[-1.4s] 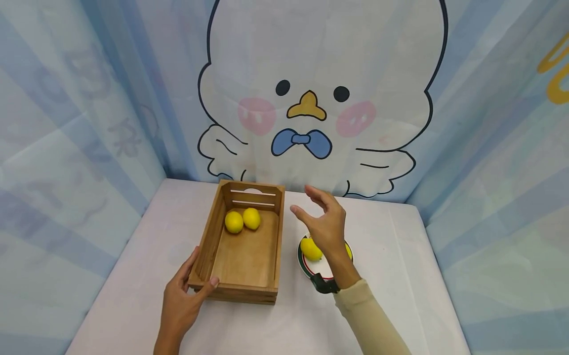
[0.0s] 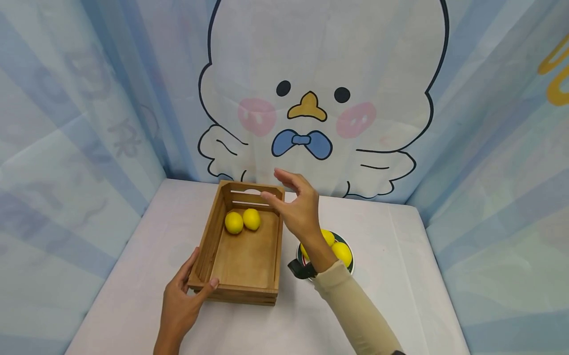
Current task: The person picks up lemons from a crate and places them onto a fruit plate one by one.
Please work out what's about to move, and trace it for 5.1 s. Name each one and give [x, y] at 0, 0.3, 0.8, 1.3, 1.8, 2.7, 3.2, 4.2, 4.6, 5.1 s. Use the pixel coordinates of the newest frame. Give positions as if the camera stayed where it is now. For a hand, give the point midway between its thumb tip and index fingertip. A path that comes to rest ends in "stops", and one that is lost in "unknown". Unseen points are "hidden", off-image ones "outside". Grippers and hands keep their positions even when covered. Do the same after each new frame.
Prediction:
right hand: [270, 181] [264, 180] [256, 178] [250, 175] [242, 173] [238, 176] [235, 179] [231, 189] [229, 193] [226, 199]

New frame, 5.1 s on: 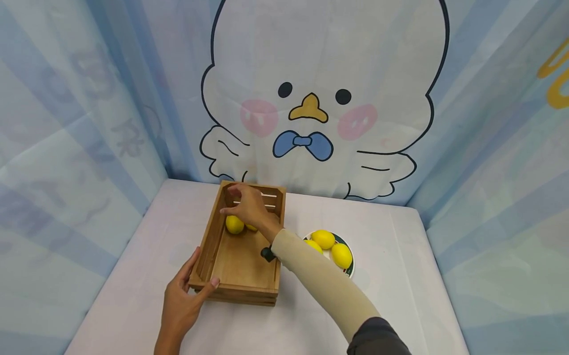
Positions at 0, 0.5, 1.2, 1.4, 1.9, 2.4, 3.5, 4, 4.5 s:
yellow lemon: [235, 223] [235, 223] [235, 223] [235, 223] [235, 223] [234, 222] [234, 227] [238, 233] [240, 236]
right hand: [228, 200] [226, 205] [226, 208] [225, 211] [226, 213] [228, 215] [233, 221] [233, 232] [236, 235]

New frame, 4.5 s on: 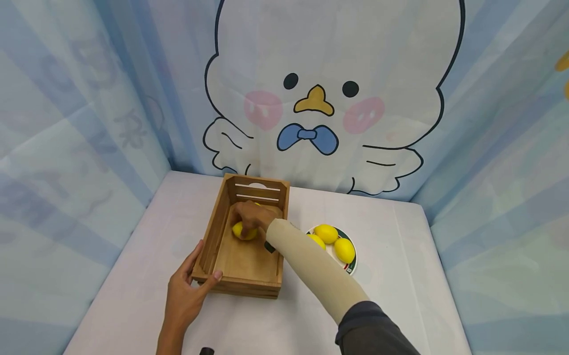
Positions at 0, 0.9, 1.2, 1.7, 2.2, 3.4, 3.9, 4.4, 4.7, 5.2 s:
right hand: [239, 229] [237, 231] [235, 231] [233, 230] [232, 229] [232, 226] [234, 224] [235, 222] [235, 220] [237, 218]

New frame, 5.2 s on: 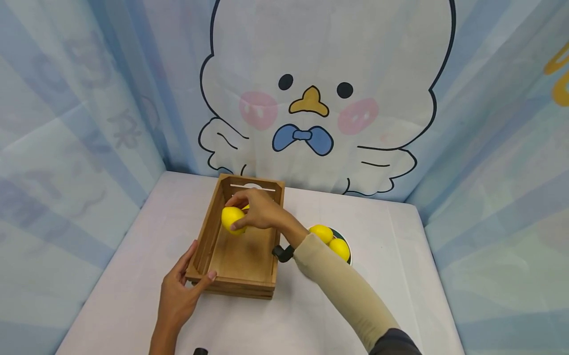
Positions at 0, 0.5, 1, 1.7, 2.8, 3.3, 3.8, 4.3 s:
yellow lemon: [234, 220] [236, 216] [238, 212] [248, 210] [268, 207] [277, 209] [286, 213] [297, 218]
right hand: [231, 218] [234, 214] [237, 209] [246, 206] [268, 202] [279, 204] [289, 207] [300, 212]

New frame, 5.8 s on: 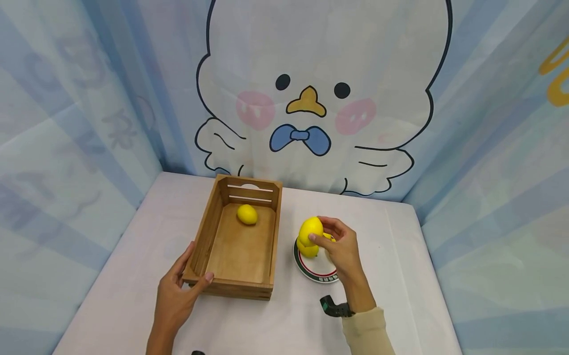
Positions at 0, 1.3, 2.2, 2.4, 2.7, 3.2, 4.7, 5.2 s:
yellow lemon: [310, 232] [324, 241] [326, 252] [325, 255] [325, 257] stops
right hand: [315, 226] [326, 235] [329, 245] [328, 248] [327, 251] stops

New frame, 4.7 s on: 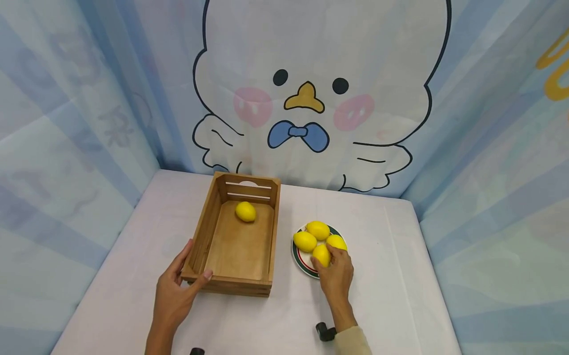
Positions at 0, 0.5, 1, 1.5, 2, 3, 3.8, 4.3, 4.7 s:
right hand: [322, 250] [324, 250] [328, 247] [327, 239] [320, 228] [283, 202] [244, 183] [232, 184] [236, 194]

